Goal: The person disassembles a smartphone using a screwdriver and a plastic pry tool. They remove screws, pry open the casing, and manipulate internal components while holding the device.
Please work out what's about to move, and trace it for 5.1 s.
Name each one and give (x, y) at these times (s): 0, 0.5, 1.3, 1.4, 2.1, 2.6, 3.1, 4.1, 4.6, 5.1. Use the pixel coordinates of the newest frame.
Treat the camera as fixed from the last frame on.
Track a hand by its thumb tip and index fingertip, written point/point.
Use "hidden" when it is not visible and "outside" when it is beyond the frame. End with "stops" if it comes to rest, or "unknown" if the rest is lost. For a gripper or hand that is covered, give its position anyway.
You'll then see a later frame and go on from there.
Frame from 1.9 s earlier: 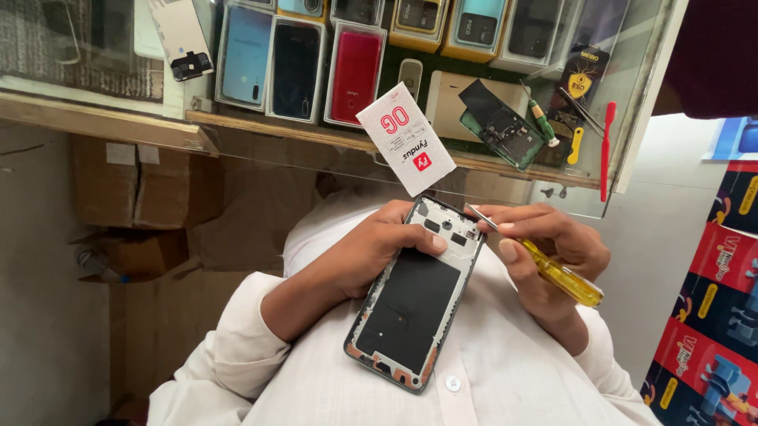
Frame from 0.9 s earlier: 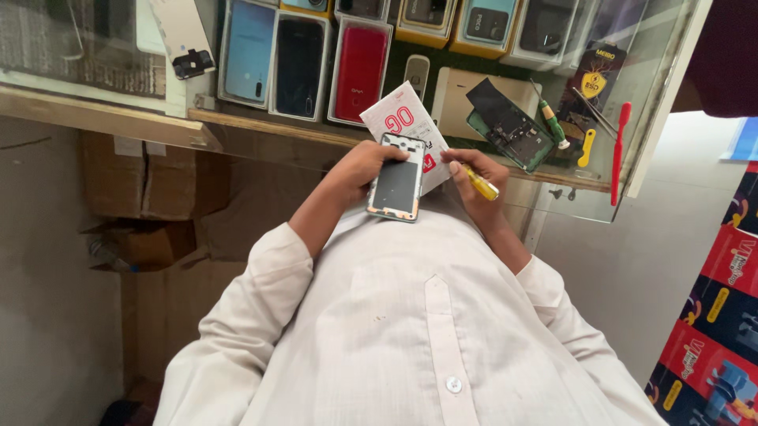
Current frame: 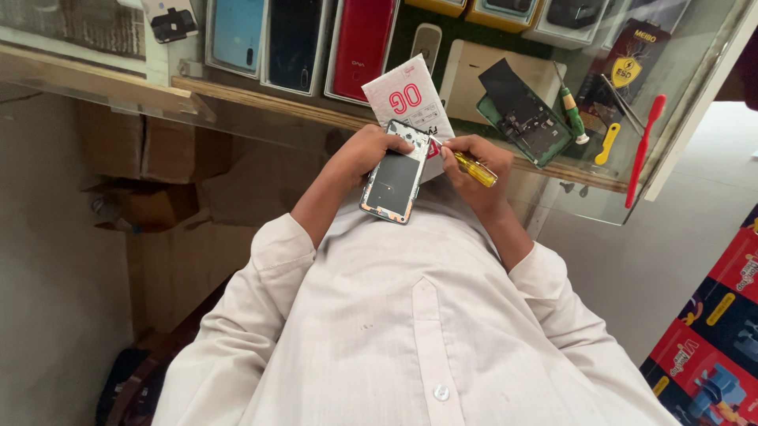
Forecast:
disassembled smartphone frame: (396, 173) (397, 172) (397, 170) (396, 170) (396, 166) (398, 166) (397, 167) (396, 166) (385, 196) (416, 171)
yellow-handled screwdriver: (465, 162) (469, 161) (468, 151) (468, 151) (462, 147) (459, 147) (458, 146) (476, 140) (480, 132) (567, 178)
left hand: (408, 146)/(410, 152) (410, 146)/(412, 150) (410, 143)/(412, 148) (409, 143)/(411, 148) (409, 139)/(411, 143) (411, 138)/(414, 144) (411, 137)/(415, 144) (409, 140)/(413, 143) (405, 162)/(418, 164) (201, 152)/(378, 123)
right hand: (445, 148)/(449, 145) (449, 141)/(449, 145) (448, 134)/(446, 138) (447, 134)/(444, 137) (439, 133)/(439, 133) (436, 134)/(436, 131) (434, 133)/(433, 130) (454, 121)/(449, 126) (458, 145)/(445, 130) (529, 198)/(539, 144)

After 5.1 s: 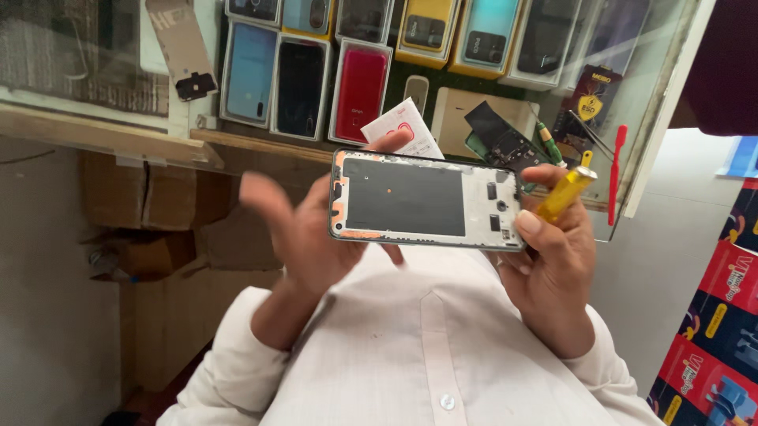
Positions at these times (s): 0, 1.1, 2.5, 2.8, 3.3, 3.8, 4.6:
disassembled smartphone frame: (426, 201) (393, 226) (464, 245) (451, 231) (392, 213) (355, 211) (345, 223)
yellow-handled screwdriver: (557, 201) (517, 219) (528, 224) (529, 223) (483, 219) (443, 233) (414, 225)
left hand: (245, 193)/(391, 163) (413, 245)/(419, 186) (470, 248)/(482, 205) (458, 235)/(475, 190) (402, 220)/(420, 176) (368, 219)/(384, 173) (352, 227)/(378, 198)
right hand: (526, 220)/(529, 173) (496, 233)/(488, 235) (509, 235)/(525, 246) (508, 232)/(515, 240) (462, 225)/(460, 237) (417, 230)/(417, 226) (396, 235)/(402, 230)

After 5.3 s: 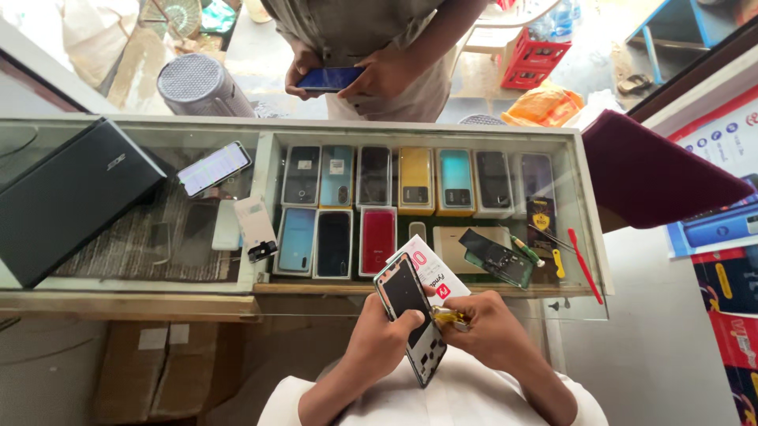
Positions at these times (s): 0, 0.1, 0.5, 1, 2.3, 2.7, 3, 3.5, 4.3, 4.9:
disassembled smartphone frame: (411, 318) (407, 318) (410, 330) (413, 331) (418, 337) (416, 338) (414, 339) (414, 342) (419, 344) (419, 335)
yellow-handled screwdriver: (448, 317) (443, 313) (451, 325) (451, 328) (455, 331) (455, 336) (442, 353) (454, 352) (463, 322) (467, 319)
left hand: (416, 315)/(431, 298) (413, 316)/(427, 297) (414, 329)/(426, 306) (417, 329)/(428, 308) (422, 335)/(431, 311) (421, 335)/(429, 309) (419, 336)/(428, 312) (421, 341)/(432, 315) (422, 344)/(433, 317) (422, 331)/(434, 307)
right hand: (441, 328)/(446, 326) (440, 329)/(442, 321) (443, 337)/(444, 328) (445, 339)/(447, 329) (450, 339)/(453, 330) (449, 343)/(451, 331) (445, 361)/(446, 340) (452, 360)/(450, 339) (446, 341)/(444, 334) (450, 333)/(446, 325)

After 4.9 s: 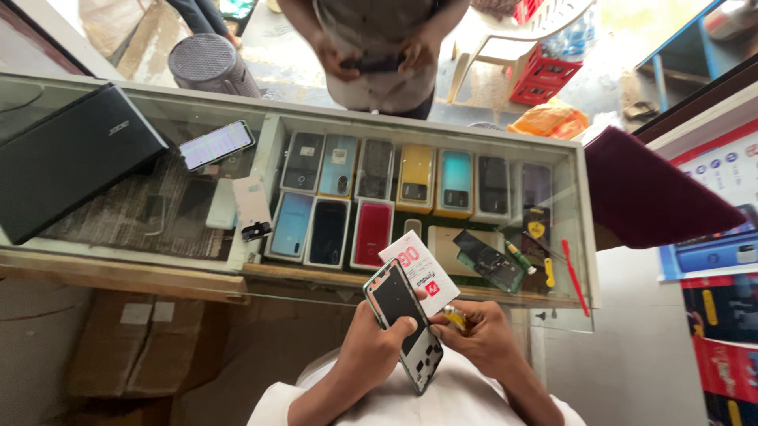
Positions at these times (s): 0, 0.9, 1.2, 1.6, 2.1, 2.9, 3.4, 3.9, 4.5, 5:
disassembled smartphone frame: (404, 325) (420, 312) (427, 308) (443, 295) (437, 301) (408, 278) (413, 271) (409, 267) (395, 270) (388, 267)
yellow-handled screwdriver: (454, 317) (518, 327) (570, 351) (601, 321) (517, 285) (471, 279) (472, 262) (465, 271) (470, 274) (463, 307)
left hand: (408, 322)/(422, 299) (426, 308)/(432, 281) (434, 305)/(438, 281) (453, 289)/(443, 262) (444, 295)/(428, 273) (419, 276)/(410, 253) (424, 268)/(418, 249) (420, 266)/(418, 255) (404, 271)/(399, 261) (398, 267)/(384, 252)
right hand: (436, 330)/(432, 322) (494, 310)/(497, 314) (531, 320)/(531, 325) (632, 313)/(565, 283) (491, 286)/(486, 281) (441, 277)/(442, 274) (445, 270)/(442, 260) (448, 267)/(437, 258) (457, 265)/(453, 257) (444, 316)/(445, 307)

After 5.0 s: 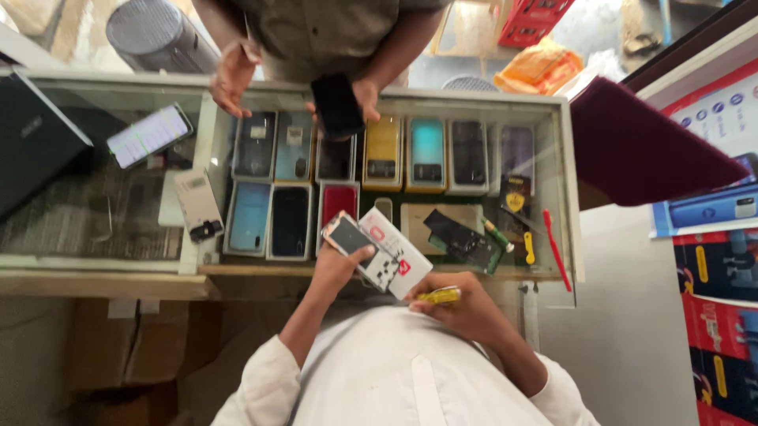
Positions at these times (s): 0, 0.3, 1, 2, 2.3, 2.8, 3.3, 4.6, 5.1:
disassembled smartphone frame: (361, 251) (364, 252) (377, 255) stops
yellow-handled screwdriver: (435, 297) (470, 307) (452, 255) (423, 282) (419, 285) (416, 285) (415, 287) (411, 279) (406, 273)
left hand: (371, 251)/(356, 234) (373, 253)/(362, 242) (383, 255)/(375, 248) (382, 254)/(375, 246) (383, 253)/(377, 247) (382, 252)/(374, 245) (382, 253)/(374, 248) (383, 250)/(376, 243) (384, 249)/(375, 240)
right hand: (414, 308)/(415, 298) (451, 325)/(445, 320) (439, 254)/(432, 252) (415, 279)/(414, 268) (412, 282)/(408, 270) (409, 281)/(408, 273) (407, 282)/(407, 272) (404, 274)/(406, 265) (398, 265)/(398, 257)

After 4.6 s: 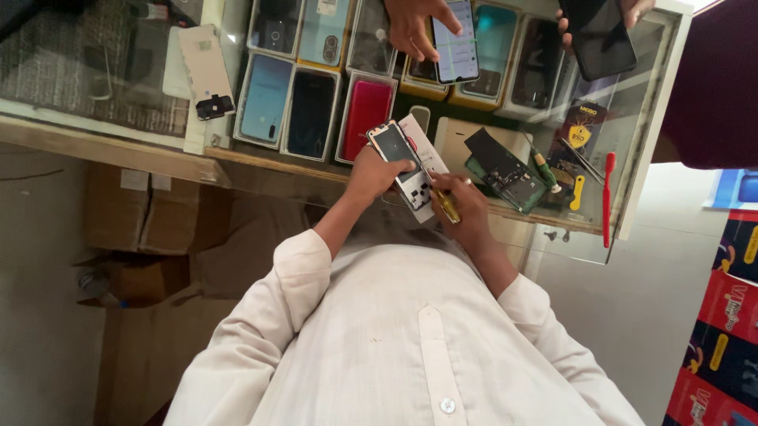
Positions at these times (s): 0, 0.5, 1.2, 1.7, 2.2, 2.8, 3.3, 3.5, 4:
disassembled smartphone frame: (402, 164) (401, 164) (401, 167) (419, 280) (424, 306) (381, 237) (399, 233) (421, 256) (430, 283)
yellow-handled screwdriver: (443, 201) (439, 193) (496, 167) (458, 156) (442, 149) stops
left hand: (414, 164)/(407, 155) (415, 163)/(407, 151) (411, 164)/(407, 156) (414, 264)/(422, 215) (421, 282)/(439, 257) (382, 223)/(387, 198) (396, 219)/(405, 181) (417, 242)/(430, 198) (429, 271)/(444, 235)
right hand: (433, 194)/(437, 185) (428, 184)/(431, 174) (467, 157)/(473, 172) (454, 169)/(472, 179) (467, 200)/(449, 200) (429, 192)/(433, 184) (424, 177)/(416, 171) (452, 174)/(432, 168) (434, 197)/(436, 202)

